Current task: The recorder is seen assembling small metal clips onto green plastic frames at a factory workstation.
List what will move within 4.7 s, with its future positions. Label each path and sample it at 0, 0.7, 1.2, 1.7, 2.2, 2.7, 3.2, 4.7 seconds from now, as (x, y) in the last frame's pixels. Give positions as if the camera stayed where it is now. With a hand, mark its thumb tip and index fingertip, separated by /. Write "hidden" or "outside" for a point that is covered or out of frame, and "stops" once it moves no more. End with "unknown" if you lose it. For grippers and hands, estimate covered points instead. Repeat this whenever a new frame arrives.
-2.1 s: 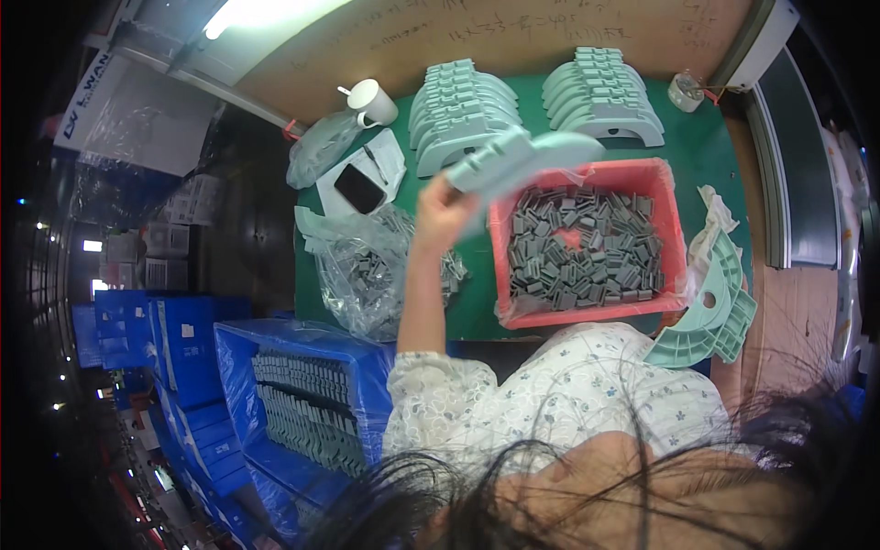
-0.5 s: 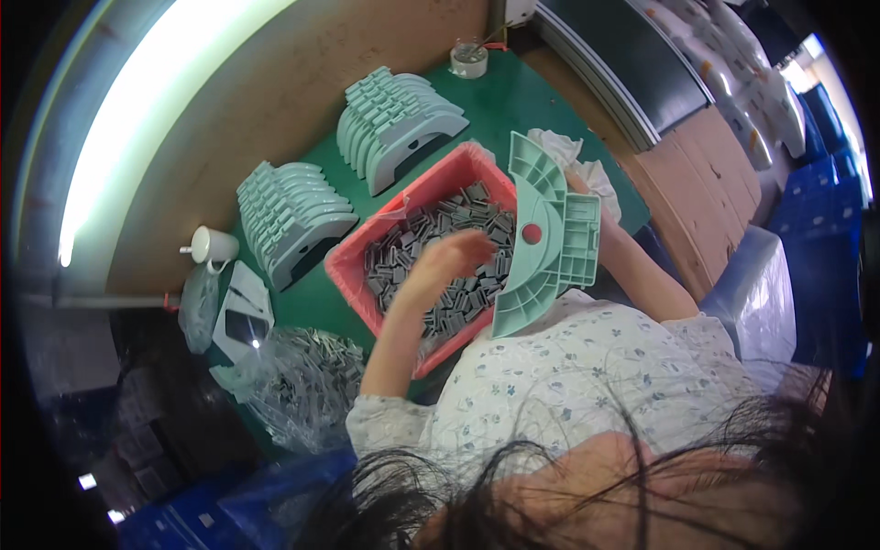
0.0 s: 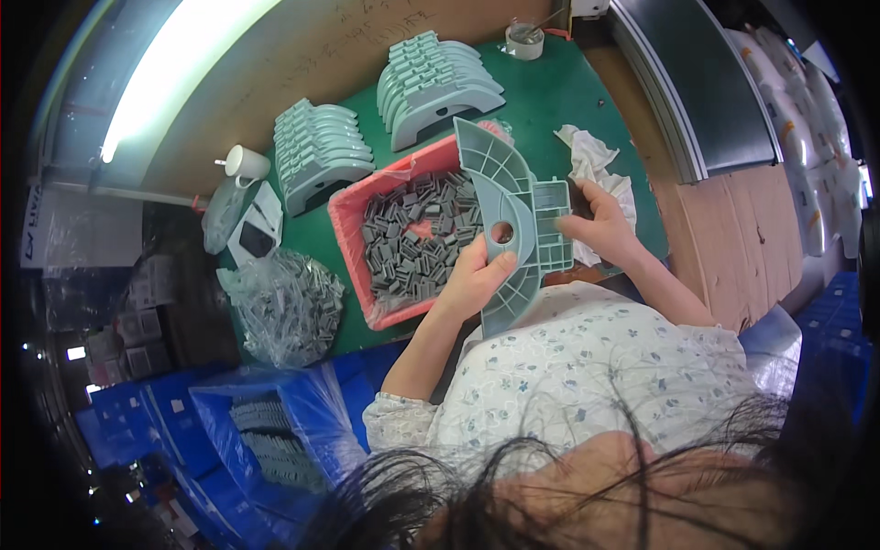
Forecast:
green curved plastic frame: (518, 231) (521, 229) (519, 233) (518, 236) (514, 231) (493, 212) (499, 212) (411, 114)
thin dark trimming knife: hidden (585, 221) (575, 221) (595, 202) (579, 181) (562, 188) (556, 197) hidden
left hand: (512, 251)/(519, 230) (517, 250)/(521, 228) (516, 257)/(517, 233) (516, 258)/(518, 236) (508, 249)/(519, 228) (493, 237)/(497, 216) (499, 242)/(496, 219) (417, 216)/(410, 207)
right hand: (563, 216)/(560, 195) (594, 228)/(576, 202) (584, 228)/(567, 212) (582, 223)/(573, 189) (588, 199)/(575, 178) (573, 196)/(554, 173) (567, 204)/(549, 188) (503, 89)/(498, 77)

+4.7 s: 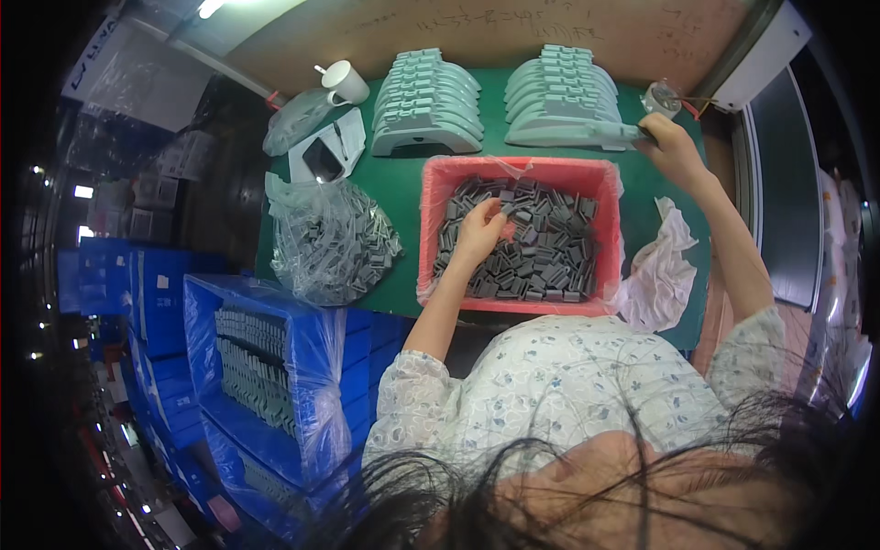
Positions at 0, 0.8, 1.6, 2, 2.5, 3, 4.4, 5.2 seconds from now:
green curved plastic frame: (575, 131) (553, 147) stops
thin dark trimming knife: hidden hidden hidden hidden hidden (506, 290) (512, 327) hidden
small gray clip: hidden hidden (482, 331) (444, 399) (448, 290) (486, 294) (496, 328) (460, 321)
left hand: (508, 215)/(502, 202) (523, 195)/(511, 191) (489, 339)/(486, 319) (439, 406)/(431, 390) (458, 307)/(461, 277) (474, 291)/(485, 282) (486, 318)/(510, 319) (483, 311)/(495, 315)
right hand: (645, 145)/(645, 133) (618, 104)/(615, 87) (469, 302)/(441, 305) (400, 436)/(384, 426) (333, 267)/(339, 251) (494, 303)/(488, 286) (517, 331)/(499, 315) (499, 310)/(494, 307)

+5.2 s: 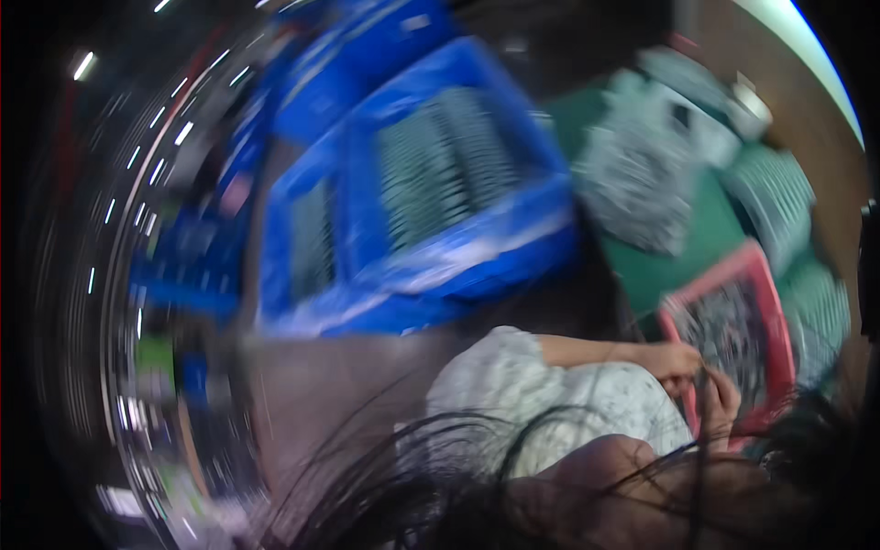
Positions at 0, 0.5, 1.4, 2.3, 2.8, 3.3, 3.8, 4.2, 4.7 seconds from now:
thin dark trimming knife: hidden hidden (695, 348) (711, 374) (723, 395) (724, 412) (725, 397) (712, 406) (727, 385)
small gray clip: (685, 355) (678, 335) (683, 345) (698, 298) hidden hidden hidden hidden hidden
small gray clip: hidden hidden hidden hidden hidden hidden (725, 326) (726, 359) (713, 369)
left hand: (699, 367)/(694, 377) (681, 334)/(679, 346) (685, 331)/(692, 347) (693, 281)/(699, 285) (691, 187)/(696, 173) (710, 324)/(715, 318) (728, 321)/(730, 324) (722, 358)/(717, 353) (722, 351)/(720, 370)
right hand: (705, 378)/(700, 372) (692, 335)/(689, 333) (696, 353)/(690, 338) (728, 334)/(720, 337) (747, 377)/(737, 369) (745, 398)/(735, 390) (738, 372)/(735, 367) (732, 365)/(725, 365) (730, 383)/(724, 372)

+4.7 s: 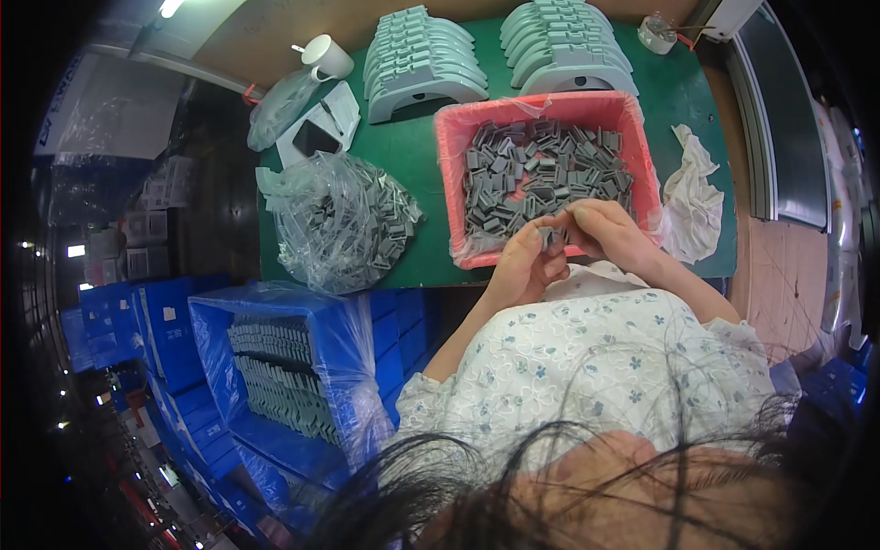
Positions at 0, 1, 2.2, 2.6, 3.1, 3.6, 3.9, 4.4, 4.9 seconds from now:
thin dark trimming knife: (575, 227) (565, 243) (564, 230) (571, 238) (567, 236) hidden hidden hidden hidden
small gray clip: (549, 236) (556, 252) (558, 254) (555, 250) (557, 251) (555, 250) (553, 254) (564, 252) (564, 250)
left hand: (531, 222)/(556, 225) (544, 241)/(564, 242) (548, 242)/(566, 243) (543, 238)/(565, 245) (546, 238)/(568, 247) (545, 237)/(565, 251) (552, 235)/(572, 251) (551, 238)/(571, 258) (550, 236)/(559, 244)
right hand: (573, 224)/(558, 225) (570, 248)/(554, 240) (562, 236)/(555, 233) (576, 236)/(556, 235) (568, 230)/(557, 234) (564, 235)/(560, 234) (554, 244)/(555, 231) (569, 229)/(563, 231) (565, 230)/(570, 239)

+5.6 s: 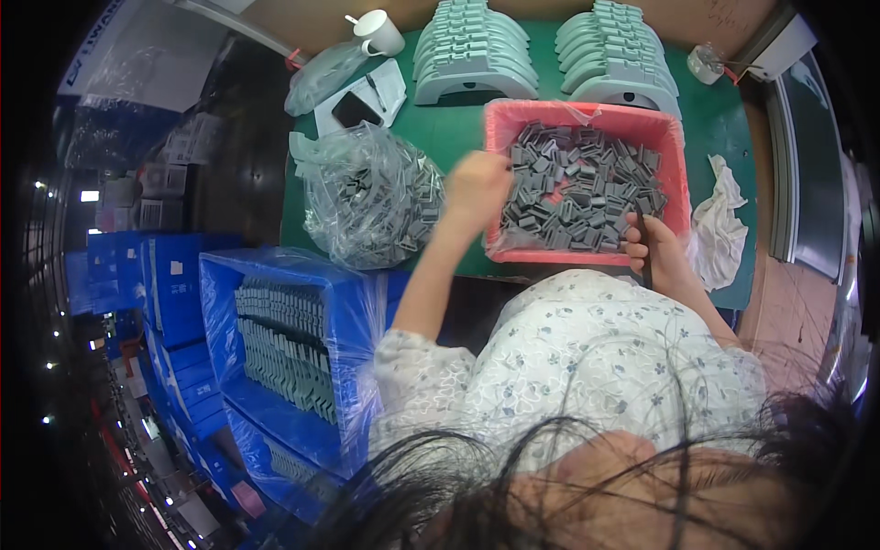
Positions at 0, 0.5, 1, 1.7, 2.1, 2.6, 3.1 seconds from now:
thin dark trimming knife: (643, 247) hidden hidden (621, 264) (605, 236) (607, 246) (619, 236)
small gray clip: hidden hidden hidden (575, 233) (585, 245) (587, 250) (596, 284)
left hand: (501, 175)/(496, 169) (569, 181)/(562, 173) (564, 174)/(557, 167) (559, 221)/(581, 228) (569, 232)/(591, 244) (571, 232)/(596, 243) (587, 267)/(599, 277)
right hand: (644, 214)/(630, 219) (639, 202)/(630, 207) (619, 201)/(608, 205) (592, 233)/(586, 228) (616, 233)/(598, 236) (616, 253)/(595, 235) (621, 225)/(609, 209)

